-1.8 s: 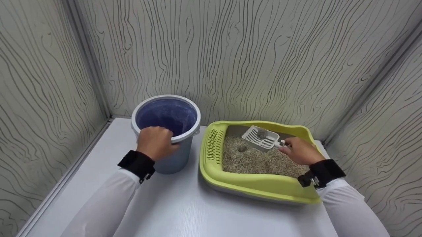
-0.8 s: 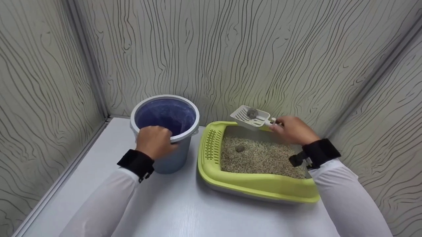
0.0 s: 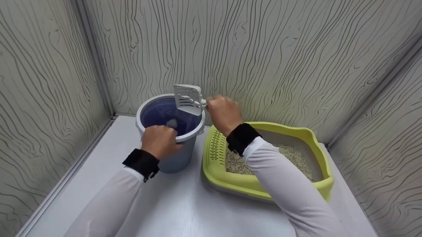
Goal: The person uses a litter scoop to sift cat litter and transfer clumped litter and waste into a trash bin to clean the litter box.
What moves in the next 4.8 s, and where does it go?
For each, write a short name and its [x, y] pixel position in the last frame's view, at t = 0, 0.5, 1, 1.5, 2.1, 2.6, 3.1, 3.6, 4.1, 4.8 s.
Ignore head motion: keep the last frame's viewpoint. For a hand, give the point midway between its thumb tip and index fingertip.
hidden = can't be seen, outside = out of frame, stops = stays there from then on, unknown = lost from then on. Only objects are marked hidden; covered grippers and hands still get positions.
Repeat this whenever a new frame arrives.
white slotted litter scoop: [191, 101] [193, 101] [240, 104] [276, 131] [270, 152] [246, 148] [245, 149] [258, 144] [270, 138] [274, 137]
gray litter clump: hidden hidden [246, 149] [246, 149] [246, 149] [240, 148] [241, 149] [254, 144] [266, 137] [269, 135]
right hand: [214, 112] [216, 114] [258, 123] [295, 147] [291, 158] [264, 155] [263, 156] [278, 156] [291, 154] [295, 156]

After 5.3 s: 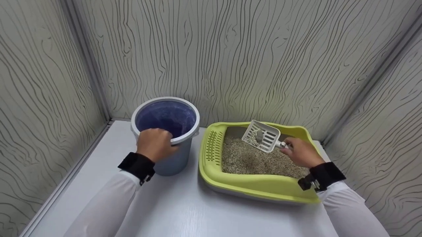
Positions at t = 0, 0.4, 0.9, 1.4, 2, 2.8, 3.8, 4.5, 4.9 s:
white slotted litter scoop: [265, 138] [262, 142] [261, 147] [263, 140] [261, 142] [249, 123] [190, 105] [203, 102] [237, 113]
gray litter clump: [259, 136] [257, 140] [256, 144] [257, 138] [254, 142] [242, 121] [185, 105] hidden hidden
right hand: [287, 155] [285, 158] [283, 162] [285, 157] [283, 159] [271, 140] [213, 119] [227, 117] [258, 130]

